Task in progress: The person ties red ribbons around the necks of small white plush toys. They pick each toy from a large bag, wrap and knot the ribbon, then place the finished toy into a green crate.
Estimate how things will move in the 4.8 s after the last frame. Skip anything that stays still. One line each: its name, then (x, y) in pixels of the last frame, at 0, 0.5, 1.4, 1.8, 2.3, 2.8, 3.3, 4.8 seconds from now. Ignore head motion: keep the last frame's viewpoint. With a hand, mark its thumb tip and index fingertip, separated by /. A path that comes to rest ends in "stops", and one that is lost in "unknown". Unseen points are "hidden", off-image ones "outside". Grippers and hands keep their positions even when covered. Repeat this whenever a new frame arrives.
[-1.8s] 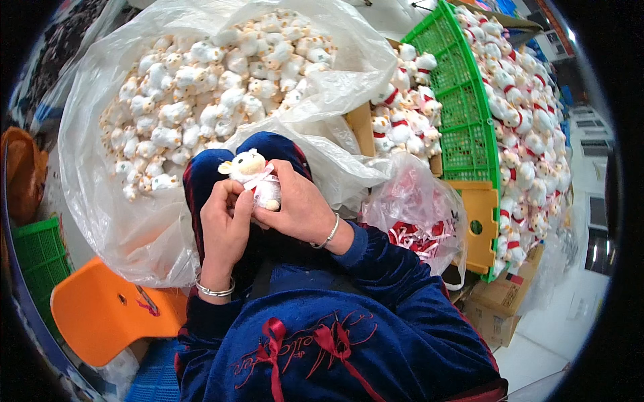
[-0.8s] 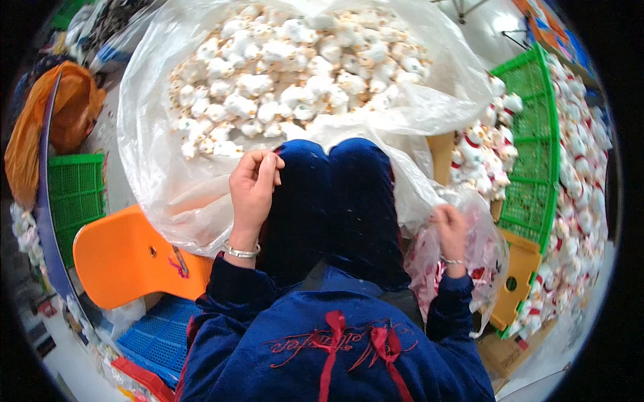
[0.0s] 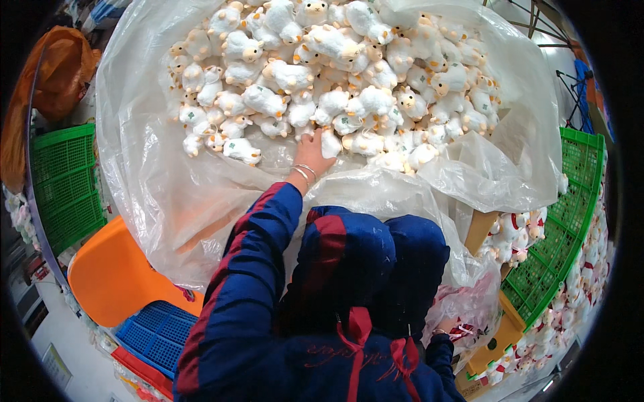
small white plush lamb: (330, 143) (309, 132) (324, 127) (383, 122) (375, 194) (356, 351) (352, 345) (352, 345)
small white plush lamb: (365, 144) (365, 144) (365, 144) (374, 144) (400, 145) (379, 349) (377, 354) (358, 347)
red scarf with pale ribbon ties: hidden hidden (499, 321) (484, 316) (497, 275) (412, 321) (403, 328) (353, 333)
left hand: (333, 160)/(317, 131) (322, 151)/(301, 124) (325, 146)/(311, 126) (371, 136)/(372, 109) (381, 256)/(402, 201) (348, 355)/(363, 340) (384, 340)/(382, 332) (349, 334)/(347, 327)
right hand: (444, 311)/(450, 310) (446, 312)/(447, 309) (509, 325)/(503, 318) (502, 310)/(494, 310) (514, 276)/(507, 266) (446, 314)/(422, 302) (457, 311)/(419, 313) (363, 358)/(379, 348)

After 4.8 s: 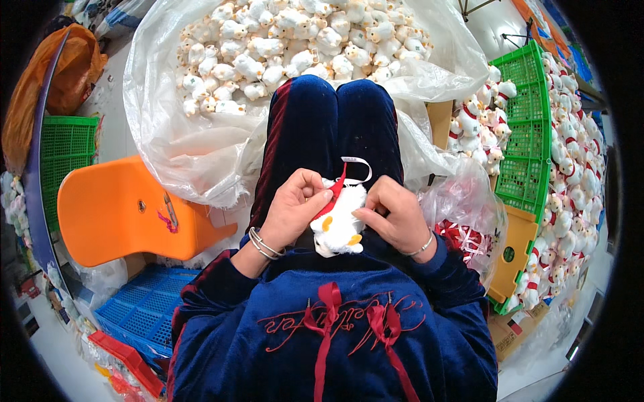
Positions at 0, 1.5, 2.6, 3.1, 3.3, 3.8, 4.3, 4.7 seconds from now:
small white plush lamb: (343, 209) (346, 203) (330, 143) (339, 132) (341, 129) stops
red scarf with pale ribbon ties: (334, 193) (354, 211) (355, 140) (361, 132) (363, 129) (357, 128) (358, 123) (350, 124)
left hand: (330, 195)/(326, 186) (346, 208)/(363, 182) (332, 149)/(336, 131) (344, 139)/(336, 123) (350, 132)/(328, 125) (333, 139)/(324, 134) (333, 121)/(325, 126) (337, 130)/(330, 129)
right hand: (353, 225)/(367, 207) (348, 259)/(339, 234) (366, 146)/(367, 127) (361, 134)/(359, 134) (360, 130)/(362, 127) (363, 125)/(365, 124) (356, 124)/(361, 122) (352, 128)/(356, 123)

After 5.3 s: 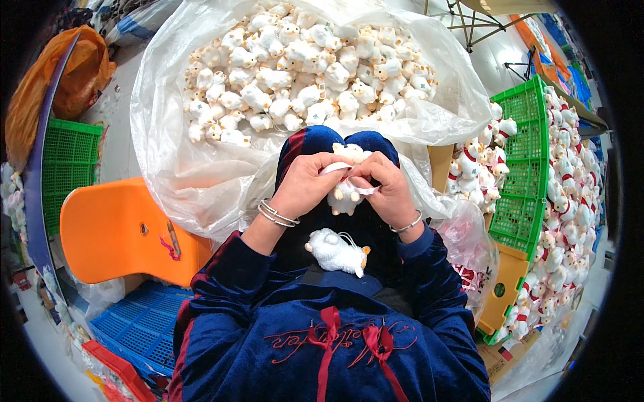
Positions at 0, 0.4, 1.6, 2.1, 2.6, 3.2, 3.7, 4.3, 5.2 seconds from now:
red scarf with pale ribbon ties: (350, 177) (341, 173) (360, 169) (363, 170) (359, 176) (347, 184) (361, 170) (349, 170) (350, 176)
right hand: (353, 181)/(354, 177) (350, 177)/(352, 175) (375, 155)/(374, 155) (385, 170)/(379, 160) (370, 195)/(366, 194) (355, 173)/(355, 166) (377, 163)/(379, 165) (359, 171)/(366, 165) (353, 180)/(359, 173)

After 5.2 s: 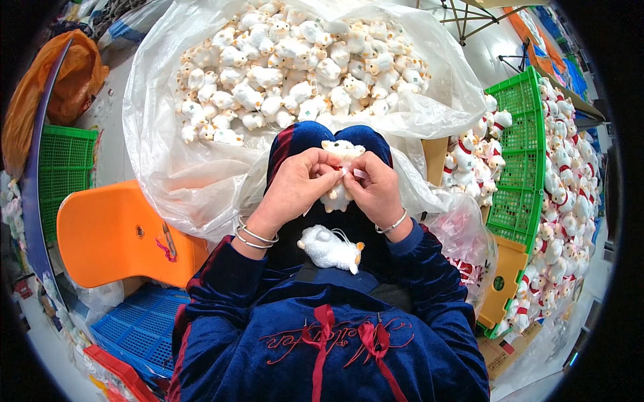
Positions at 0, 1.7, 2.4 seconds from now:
red scarf with pale ribbon ties: (342, 171) (358, 169) (357, 172)
right hand: (345, 175)/(351, 168) (413, 137)/(402, 138) (360, 175)/(362, 180)

